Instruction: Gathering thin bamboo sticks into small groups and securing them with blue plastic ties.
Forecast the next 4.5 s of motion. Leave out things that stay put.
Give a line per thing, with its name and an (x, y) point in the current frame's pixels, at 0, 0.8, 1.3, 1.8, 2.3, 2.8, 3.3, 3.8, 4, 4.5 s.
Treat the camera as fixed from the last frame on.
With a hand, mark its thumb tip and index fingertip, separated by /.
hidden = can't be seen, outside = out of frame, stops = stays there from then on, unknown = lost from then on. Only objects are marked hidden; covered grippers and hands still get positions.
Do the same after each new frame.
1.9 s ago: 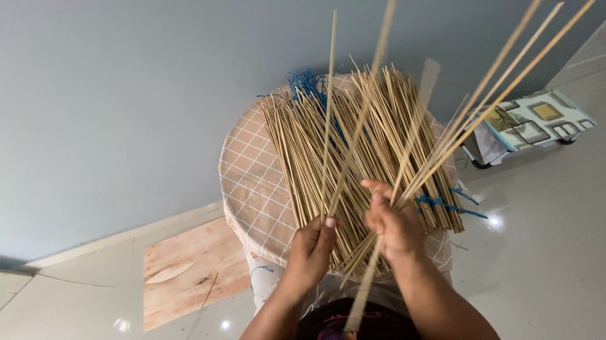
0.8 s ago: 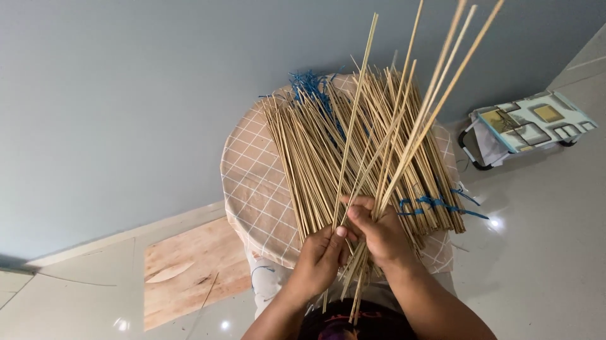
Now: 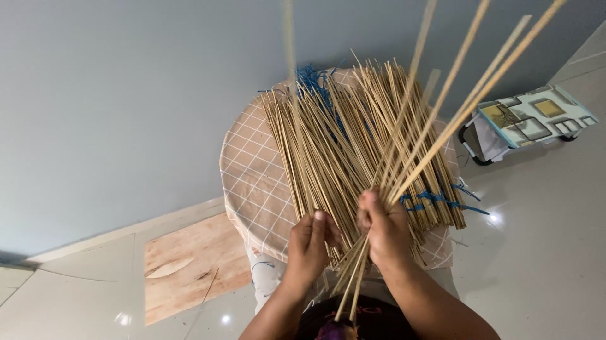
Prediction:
bundle of thin bamboo sticks: (428, 137) (427, 143) (483, 144) (485, 155) (415, 118) (455, 131) (406, 128) (474, 126) (461, 124) (466, 126)
left hand: (322, 216)/(335, 230) (312, 214)/(328, 224) (319, 218)/(338, 219) (343, 232)/(339, 206) (308, 214)/(299, 213) (278, 207)/(281, 202) (346, 222)/(350, 217) (334, 215)/(341, 207) (352, 224)/(358, 215) (333, 220)/(346, 219)
right hand: (371, 198)/(364, 213) (379, 240)/(371, 255) (393, 193)/(382, 196) (443, 165)/(429, 171) (372, 165)/(376, 192) (400, 163)/(398, 188) (344, 208)/(336, 210) (391, 191)/(376, 183) (362, 203)/(352, 202) (375, 198)/(367, 186)

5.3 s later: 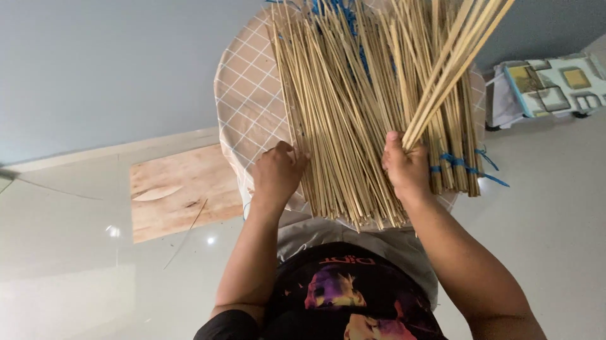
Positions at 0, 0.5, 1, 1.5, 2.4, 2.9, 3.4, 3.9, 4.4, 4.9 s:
bundle of thin bamboo sticks: (450, 71) (510, 104) (450, 74) (488, 72) (433, 88) (201, 104) (139, 133) (150, 141) (191, 157) (182, 125)
left hand: (304, 158)/(290, 154) (286, 153)/(285, 154) (352, 187)/(358, 184) (347, 179)/(347, 172) (339, 168)/(332, 156) (272, 139)/(288, 155) (238, 122)/(241, 152) (250, 120)/(270, 152) (275, 159)/(298, 184) (267, 154)/(291, 177)
right hand: (393, 131)/(388, 154) (434, 130)/(421, 151) (356, 172)/(347, 164) (385, 159)/(369, 150) (380, 138)/(382, 168) (334, 201)/(337, 190) (366, 193)/(382, 147) (379, 192)/(387, 154) (330, 199)/(332, 185) (332, 205)/(334, 214)

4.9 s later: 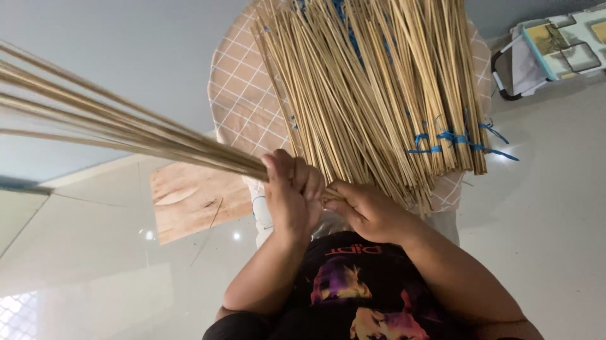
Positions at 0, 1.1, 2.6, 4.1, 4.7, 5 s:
bundle of thin bamboo sticks: (170, 140) (216, 193) (215, 173) (299, 214) (293, 214) (274, 206)
blue plastic tie: hidden hidden outside (394, 194) (381, 200) (358, 173)
left hand: (258, 158)/(284, 178) (345, 176)/(328, 145) (276, 115)/(266, 128) (380, 205)/(386, 188) (365, 209)/(373, 194) (347, 179)/(347, 173)
right hand: (328, 202)/(332, 211) (342, 187)/(363, 182) outside (395, 172)/(389, 179) (385, 171)/(381, 175) (379, 193)/(378, 188)

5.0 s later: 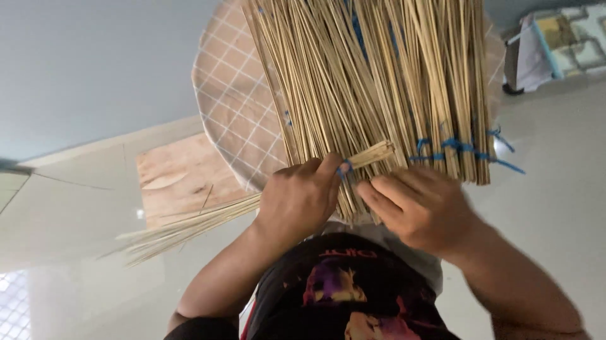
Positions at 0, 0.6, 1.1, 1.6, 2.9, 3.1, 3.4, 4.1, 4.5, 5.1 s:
bundle of thin bamboo sticks: (256, 203) (263, 205) (245, 182) (298, 79) (347, 107) (347, 107) (351, 110) (339, 115) (326, 123) (351, 122)
blue plastic tie: (346, 168) (353, 181) (358, 176) hidden (366, 177) (365, 177) (366, 170) (355, 184) (348, 196) (375, 187)
left hand: (334, 174)/(334, 168) (337, 179)/(345, 172) (350, 178)/(350, 175) (389, 165)/(392, 161) (359, 177)/(362, 176) (358, 179)/(361, 180) (344, 172)/(352, 173) (331, 176)/(334, 159) (346, 187)/(338, 196) (366, 183)/(364, 161)
right hand: (367, 190)/(366, 185) (360, 183)/(351, 182) (351, 191)/(352, 192) (374, 188)/(371, 194) (369, 176)/(371, 170) (369, 178)/(366, 171) (384, 172)/(395, 149) (369, 180)/(382, 170) (358, 191)/(367, 180) (381, 181)/(396, 174)

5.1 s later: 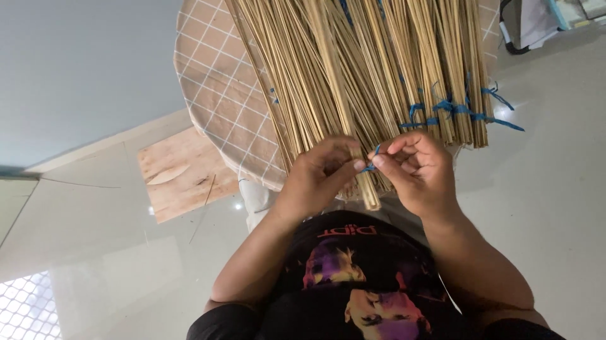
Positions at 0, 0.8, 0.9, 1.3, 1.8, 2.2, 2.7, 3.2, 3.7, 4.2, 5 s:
bundle of thin bamboo sticks: (339, 99) (331, 103) (331, 103) (332, 108) (329, 112) (329, 112) (335, 112) (328, 110) (329, 110) (324, 106) (89, 24)
blue plastic tie: (370, 166) (358, 159) (356, 157) (352, 172) (351, 166) (350, 180) (357, 178) (349, 172) (350, 177) (345, 167) (222, 96)
left hand: (360, 163)/(356, 140) (349, 171)/(351, 169) (348, 169)/(348, 167) (342, 164)/(343, 163) (343, 169)/(343, 168) (343, 171)/(345, 173) (348, 176)/(350, 174) (348, 175)/(350, 157) (339, 173)/(345, 171) (322, 158)/(323, 160) (218, 93)/(215, 90)
right hand: (376, 159)/(391, 151) (362, 159)/(376, 157) (361, 159)/(376, 155) (362, 157)/(370, 147) (354, 178)/(357, 157) (361, 174)/(358, 170) (373, 164)/(364, 176) (367, 165)/(359, 169) (371, 168)/(361, 175) (382, 171)/(386, 167) (393, 203)/(388, 197)

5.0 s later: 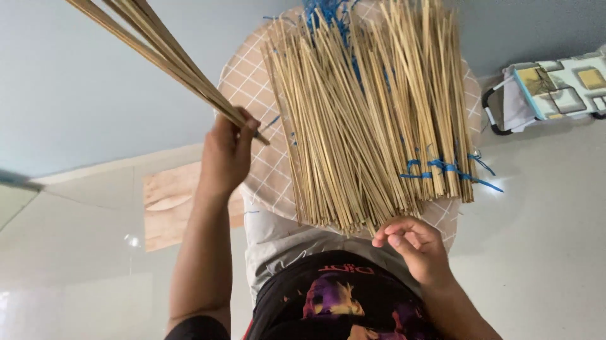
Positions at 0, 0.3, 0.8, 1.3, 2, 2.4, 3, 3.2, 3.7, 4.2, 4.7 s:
bundle of thin bamboo sticks: (170, 59) (176, 64) (485, 76) (439, 109) (422, 111) stops
blue plastic tie: (260, 127) (272, 144) (482, 169) (457, 177) (440, 181) stops
pair of thin bamboo sticks: hidden hidden hidden hidden (265, 129) (230, 128) (299, 122) (439, 77) (346, 123) (484, 115) (506, 89)
left hand: (255, 125)/(253, 122) (277, 146)/(276, 144) (329, 183)/(315, 158) (317, 170)/(294, 163) (281, 169)/(277, 162) (246, 163)/(255, 156) (316, 190)/(327, 165) (246, 168)/(267, 151) (331, 200)/(344, 172) (301, 170)/(291, 167) (268, 165)/(276, 171)
right hand: (391, 241)/(387, 236) (386, 232)/(380, 218) (478, 184)/(495, 154) (444, 194)/(457, 177) (462, 202)/(466, 187) (460, 205)/(464, 195) (348, 228)/(337, 239) (397, 218)/(391, 188) (352, 237)/(344, 227) (401, 165)/(397, 194) (404, 170)/(407, 202)

